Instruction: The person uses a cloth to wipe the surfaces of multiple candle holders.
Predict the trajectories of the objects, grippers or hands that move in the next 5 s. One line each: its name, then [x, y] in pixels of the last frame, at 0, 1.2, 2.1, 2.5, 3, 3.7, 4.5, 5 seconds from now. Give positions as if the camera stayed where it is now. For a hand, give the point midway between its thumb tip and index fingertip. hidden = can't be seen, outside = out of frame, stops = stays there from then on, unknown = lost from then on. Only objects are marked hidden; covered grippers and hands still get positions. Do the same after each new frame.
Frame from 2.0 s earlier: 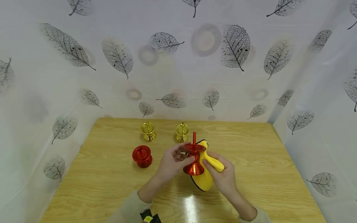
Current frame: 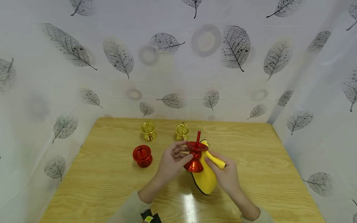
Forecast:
red candle holder: [195, 155] [194, 153] [192, 154] [193, 155] [194, 157] [191, 151] [180, 154] [183, 157]
yellow cloth with black trim: [207, 170] [206, 167] [205, 168] [207, 169] [207, 168] [203, 166] [216, 161] [219, 160]
left hand: [190, 149] [190, 149] [191, 150] [189, 149] [193, 151] [190, 148] [178, 152] [180, 155]
right hand: [205, 156] [204, 157] [201, 157] [204, 156] [203, 156] [200, 156] [219, 151] [223, 149]

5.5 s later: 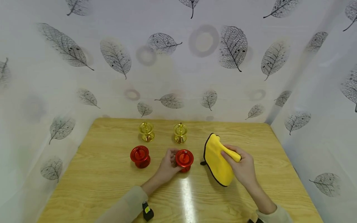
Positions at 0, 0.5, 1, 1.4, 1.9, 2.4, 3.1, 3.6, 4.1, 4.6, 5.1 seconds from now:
gold candle holder: [180, 133] [180, 133] [180, 133] [180, 133] [179, 132] [178, 132] [176, 131] [181, 137] [192, 149] [193, 151] [190, 152]
yellow cloth with black trim: [219, 159] [219, 159] [219, 159] [219, 158] [220, 159] [220, 158] [219, 156] [218, 153] [213, 157] [212, 160] [212, 163]
left hand: [182, 158] [181, 160] [177, 144] [175, 133] [179, 132] [179, 131] [178, 131] [186, 136] [197, 150] [198, 152] [194, 154]
right hand: [222, 150] [223, 151] [224, 150] [223, 150] [224, 150] [224, 150] [225, 148] [225, 143] [216, 146] [211, 148] [214, 149]

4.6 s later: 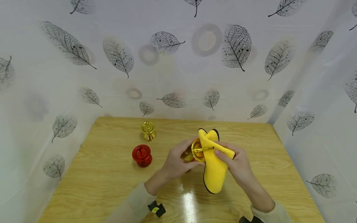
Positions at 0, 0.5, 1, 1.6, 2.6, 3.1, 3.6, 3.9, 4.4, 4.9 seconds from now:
gold candle holder: [195, 151] [192, 152] [192, 153] [192, 155] [192, 155] [189, 150] [189, 148] [190, 149] [192, 153] [191, 150]
right hand: [213, 148] [216, 149] [211, 157] [205, 161] [203, 160] [211, 148] [208, 154] [204, 159] [211, 155] [208, 158]

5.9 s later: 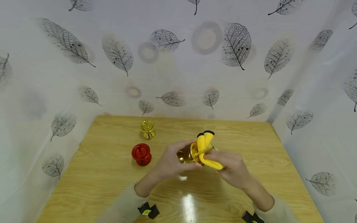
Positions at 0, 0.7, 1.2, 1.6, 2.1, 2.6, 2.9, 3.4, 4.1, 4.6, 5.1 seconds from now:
gold candle holder: [191, 153] [191, 152] [191, 153] [193, 151] [191, 156] [193, 153] [194, 154] [197, 159] [196, 155] stops
yellow cloth with black trim: [207, 154] [208, 159] [207, 155] [210, 164] [208, 155] [211, 154] [209, 155] [212, 156] [213, 159] stops
left hand: [200, 155] [199, 153] [201, 153] [201, 153] [199, 155] [198, 147] [199, 148] [199, 153] [199, 151] [200, 154] [197, 154]

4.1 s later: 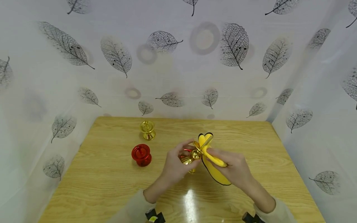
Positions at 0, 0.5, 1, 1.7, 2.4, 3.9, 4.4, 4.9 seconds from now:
yellow cloth with black trim: [212, 159] [210, 158] [211, 159] [208, 159] [212, 168] [213, 173] [213, 175] [211, 162]
right hand: [206, 157] [209, 159] [207, 159] [204, 162] [203, 160] [204, 162] [204, 162] [215, 151]

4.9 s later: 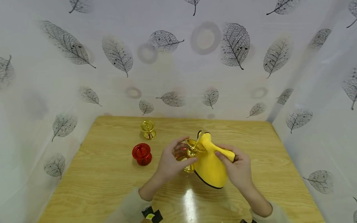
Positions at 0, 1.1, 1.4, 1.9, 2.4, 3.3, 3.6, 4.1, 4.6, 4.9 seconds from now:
gold candle holder: [192, 154] [193, 149] [193, 149] [195, 148] [197, 151] [196, 148] [198, 149] stops
left hand: [193, 148] [192, 142] [193, 142] [194, 141] [197, 145] [192, 141] [194, 142] [198, 141] [197, 140] [200, 143]
right hand: [216, 150] [204, 150] [207, 151] [205, 151] [207, 149] [209, 147] [210, 147] [208, 151] [212, 149] [212, 149]

